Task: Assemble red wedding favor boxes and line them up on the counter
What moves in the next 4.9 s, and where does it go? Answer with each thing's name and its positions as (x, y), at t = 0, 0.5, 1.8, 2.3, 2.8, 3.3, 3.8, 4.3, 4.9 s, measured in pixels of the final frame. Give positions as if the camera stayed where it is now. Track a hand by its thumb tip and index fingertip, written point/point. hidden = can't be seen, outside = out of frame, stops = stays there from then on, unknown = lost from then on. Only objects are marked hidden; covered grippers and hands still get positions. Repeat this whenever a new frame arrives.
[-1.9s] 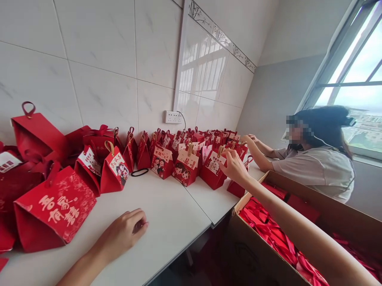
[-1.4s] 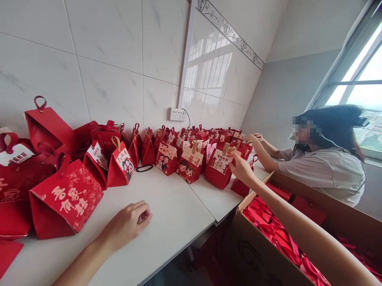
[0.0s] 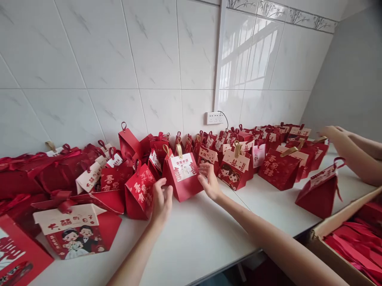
red favor box with window and gold ribbon: (184, 176) (185, 186) (188, 203) stops
left hand: (169, 186)/(165, 180) (181, 188)/(174, 181) (179, 190)/(180, 185) (177, 190)/(181, 183) (178, 191)/(187, 181) (181, 187)/(186, 180) stops
right hand: (199, 176)/(202, 167) (197, 184)/(200, 177) (201, 191)/(194, 183) (190, 188)/(187, 184) (189, 187)/(189, 185) stops

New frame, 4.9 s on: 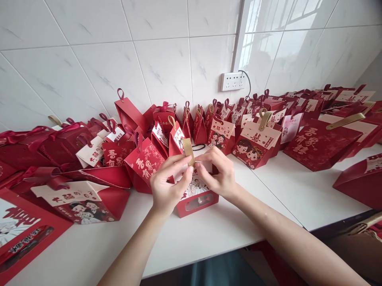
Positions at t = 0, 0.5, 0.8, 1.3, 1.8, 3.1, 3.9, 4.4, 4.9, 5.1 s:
red favor box with window and gold ribbon: (195, 189) (195, 188) (196, 189) (195, 189) (195, 189) (197, 175) (204, 170) (211, 174) (213, 172) (210, 177)
right hand: (198, 162)/(196, 165) (200, 161)/(197, 165) (194, 163)/(196, 166) (197, 165)/(196, 165) (199, 162)/(196, 165) (194, 155)/(197, 152) (202, 147)/(203, 146) (216, 148)/(213, 151) (216, 148)/(213, 150) (214, 152)/(212, 153)

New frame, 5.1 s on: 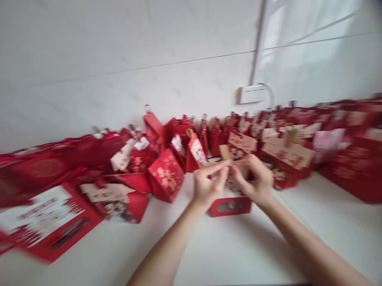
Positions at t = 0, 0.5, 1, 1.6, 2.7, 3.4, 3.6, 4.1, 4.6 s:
red favor box with window and gold ribbon: (230, 193) (229, 191) (233, 189) (233, 189) (231, 188) (232, 188) (230, 187) (228, 183) (213, 165)
left hand: (226, 167)/(231, 162) (226, 166)/(230, 160) (226, 165)/(227, 158) (226, 166)/(227, 159) (225, 166)/(228, 158) (226, 165)/(229, 158) (226, 165)/(229, 158) (220, 171)/(219, 154) (194, 161)/(177, 145)
right hand: (235, 167)/(232, 168) (236, 167)/(232, 168) (235, 165)/(233, 167) (236, 165)/(233, 166) (236, 165)/(234, 166) (237, 164)/(234, 166) (236, 165)/(233, 166) (236, 167)/(239, 142) (222, 169)/(218, 163)

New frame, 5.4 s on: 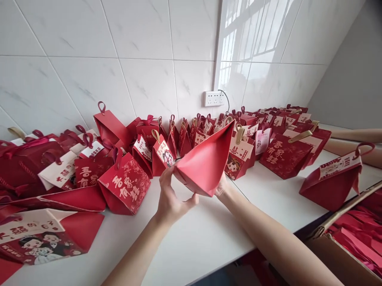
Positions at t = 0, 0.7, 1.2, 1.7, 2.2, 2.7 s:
red favor box with window and gold ribbon: (204, 163) (191, 157) (188, 154) (188, 153) (193, 161) (193, 157)
left hand: (196, 190)/(173, 169) (173, 162)/(189, 171) (204, 186)/(198, 170) (203, 188)/(198, 173) (173, 166)/(193, 176) (191, 180)/(187, 173)
right hand: (207, 159)/(195, 163) (210, 151)/(198, 156) (213, 152)/(197, 152) (215, 152)/(202, 156) (206, 153)/(205, 166) (214, 151)/(202, 151)

